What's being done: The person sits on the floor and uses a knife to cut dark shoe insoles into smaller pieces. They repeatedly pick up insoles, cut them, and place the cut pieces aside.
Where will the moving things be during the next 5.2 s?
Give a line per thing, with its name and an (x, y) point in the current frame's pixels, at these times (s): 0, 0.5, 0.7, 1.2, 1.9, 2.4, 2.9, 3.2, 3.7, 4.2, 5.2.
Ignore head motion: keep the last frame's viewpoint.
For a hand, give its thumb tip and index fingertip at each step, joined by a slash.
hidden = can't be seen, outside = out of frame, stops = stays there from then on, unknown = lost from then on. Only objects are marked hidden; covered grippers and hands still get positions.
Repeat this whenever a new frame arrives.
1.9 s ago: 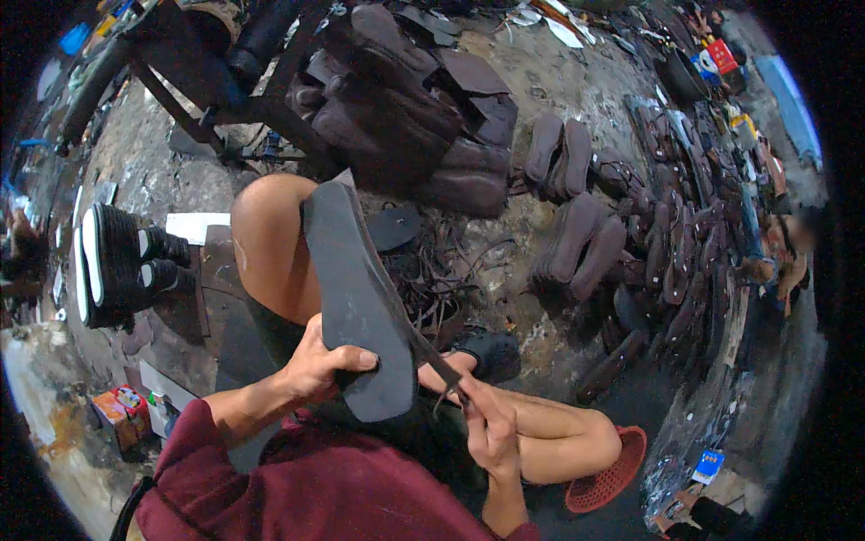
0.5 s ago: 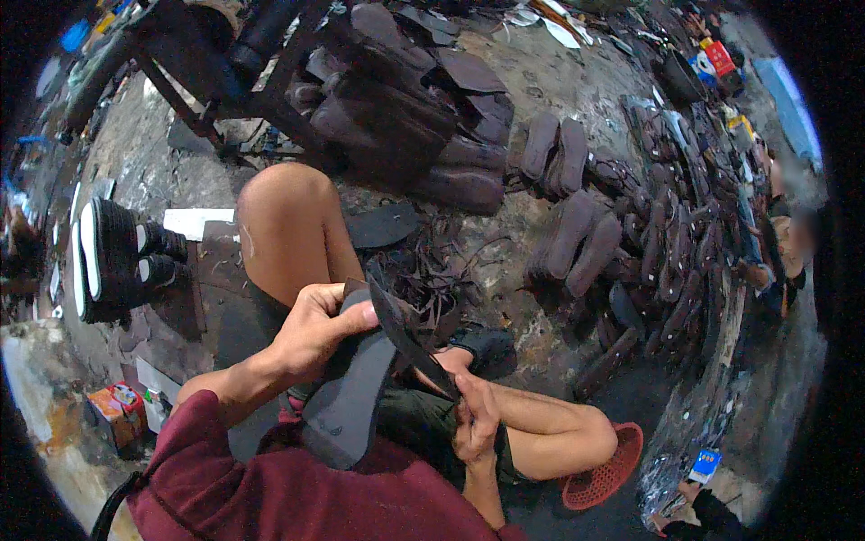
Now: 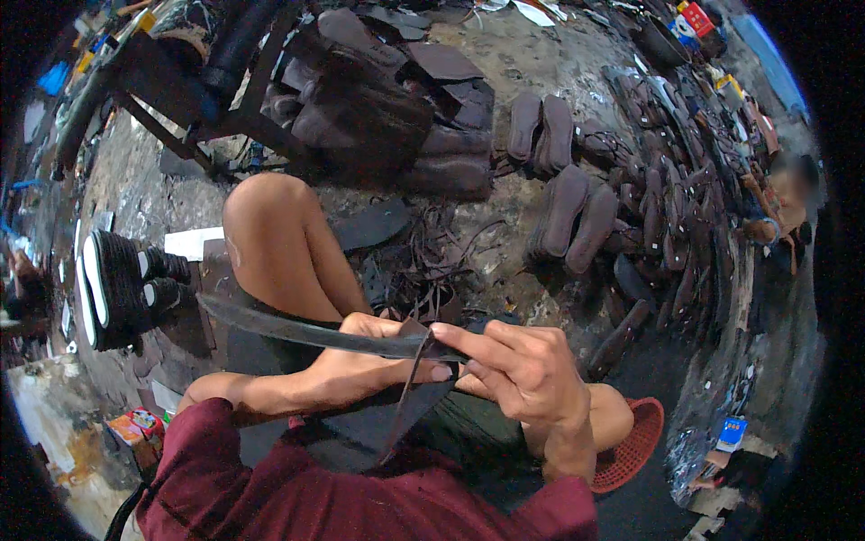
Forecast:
long curved knife with wooden handle: (358, 341) (587, 240) (545, 257) (444, 295) (431, 225) (541, 236) (614, 291) (652, 282) (477, 204) (421, 191) (414, 336)
dark grey and brown insole: (378, 406) (399, 242) (416, 202) (368, 223) (339, 240) (440, 198) (538, 278) (622, 228) (594, 220) stops
dark grey and brown insole: (368, 226) (368, 226) (368, 226) (368, 226) (368, 226) (368, 226) (368, 226) (368, 226) (368, 226) (368, 226) (347, 349)
left hand: (440, 370)/(436, 360) (455, 313)/(451, 238) (449, 217)/(454, 214) (392, 250)/(414, 243) (376, 309)/(366, 253) (444, 250)/(424, 203) (358, 180)/(363, 147) (400, 220)/(400, 177) (347, 166)/(342, 148) (366, 174)/(366, 160) (330, 264)/(348, 268)
right hand: (476, 366)/(454, 327) (516, 338)/(523, 301) (497, 334)/(525, 298) (477, 373)/(488, 341) (455, 298)/(448, 267) (449, 300)/(473, 275) (557, 322)/(563, 319) (614, 269)/(617, 272) (452, 235)/(456, 238) (395, 218)/(413, 219) (465, 386)/(461, 365)

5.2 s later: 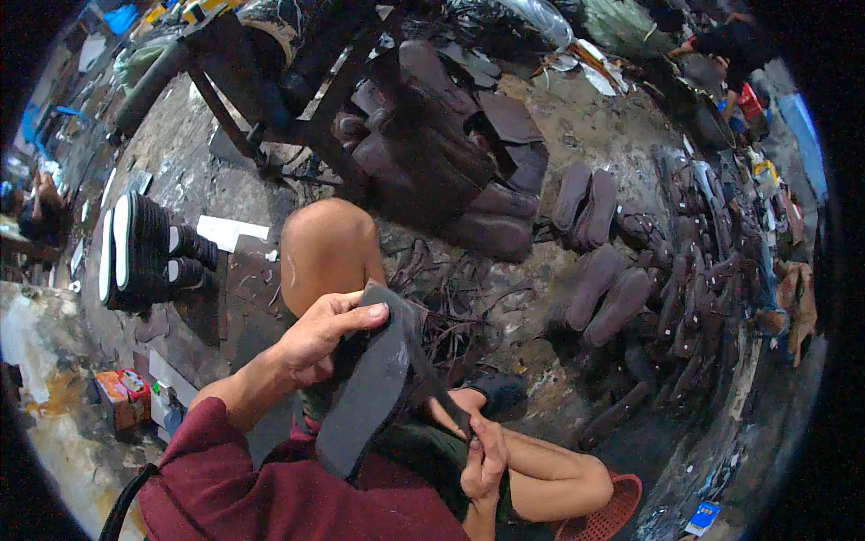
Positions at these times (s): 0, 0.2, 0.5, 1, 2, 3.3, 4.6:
long curved knife with wooden handle: (435, 383) (432, 399) (428, 367) (599, 336) (406, 267) (416, 252) (584, 297)
dark grey and brown insole: (370, 381) (372, 385) (386, 409) (396, 132) (390, 284) (387, 363) (430, 282)
left hand: (382, 308)/(396, 312) (383, 320)/(395, 323) (410, 369)/(415, 364) (359, 210)/(357, 190) (398, 344)/(408, 317) (392, 302)/(404, 294) (458, 380)/(471, 304)
right hand: (471, 437)/(473, 417) (468, 445)/(467, 427) (490, 426)/(486, 402) (562, 399)/(568, 370) (450, 366)/(452, 333) (448, 367)/(449, 336) (544, 395)/(553, 361)

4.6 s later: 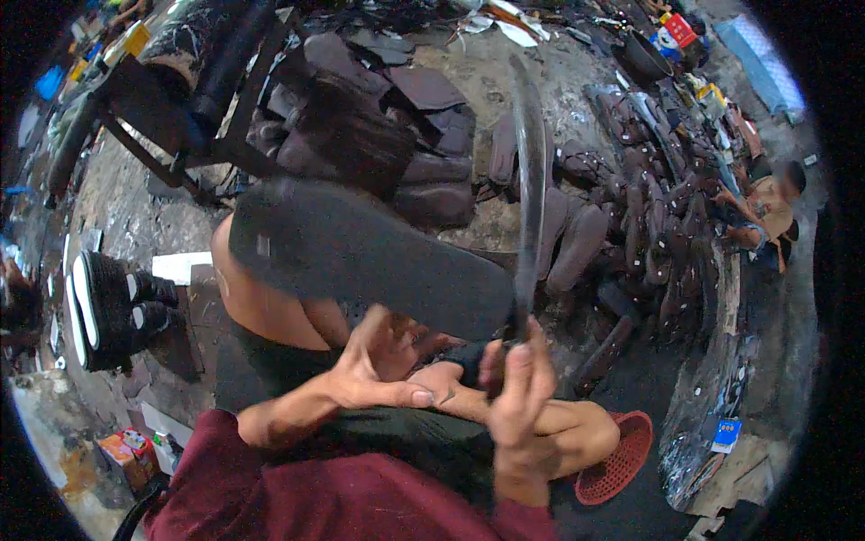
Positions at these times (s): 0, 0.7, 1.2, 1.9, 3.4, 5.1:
long curved knife with wooden handle: (528, 243) (413, 362) (377, 347) (363, 224) (483, 191) (385, 320)
dark grey and brown insole: (372, 264) (342, 266) (317, 280) (322, 296) (550, 225) (550, 225)
dark grey insole with brown backing: (432, 204) (432, 204) (432, 204) (432, 204) (432, 204) (332, 268)
dark grey insole with brown backing: (438, 170) (438, 170) (438, 170) (438, 170) (438, 170) (412, 252)
left hand: (408, 355)/(407, 275) (342, 289)/(370, 280) (324, 322)/(340, 306) (333, 349)/(342, 307) (419, 285)/(420, 270) (338, 288)/(338, 275)
right hand: (509, 354)/(511, 317) (458, 413)/(461, 386) (430, 395)/(422, 372) (391, 267)/(392, 232) (475, 217)/(485, 216) (411, 378)/(407, 368)

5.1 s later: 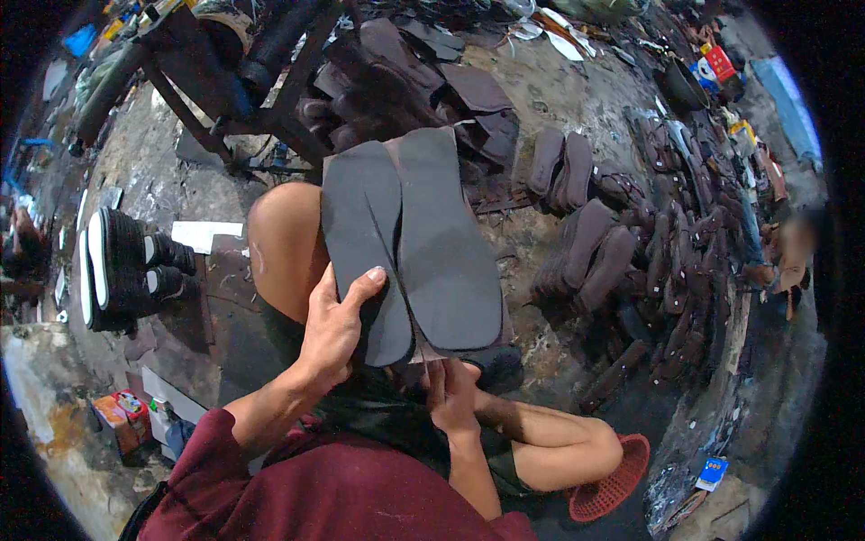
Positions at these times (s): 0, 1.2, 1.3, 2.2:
long curved knife with wooden handle: (409, 308) (379, 132) (439, 110) (582, 182)
dark grey insole with brown backing: (447, 243) (451, 228) (527, 238) hidden
left hand: (378, 271)/(376, 258) (368, 284)/(360, 263) (378, 292)/(370, 255) (303, 281)/(341, 214)
right hand: (429, 369)/(425, 359) (434, 203)/(412, 204) (465, 174)/(430, 177) (498, 227)/(504, 207)

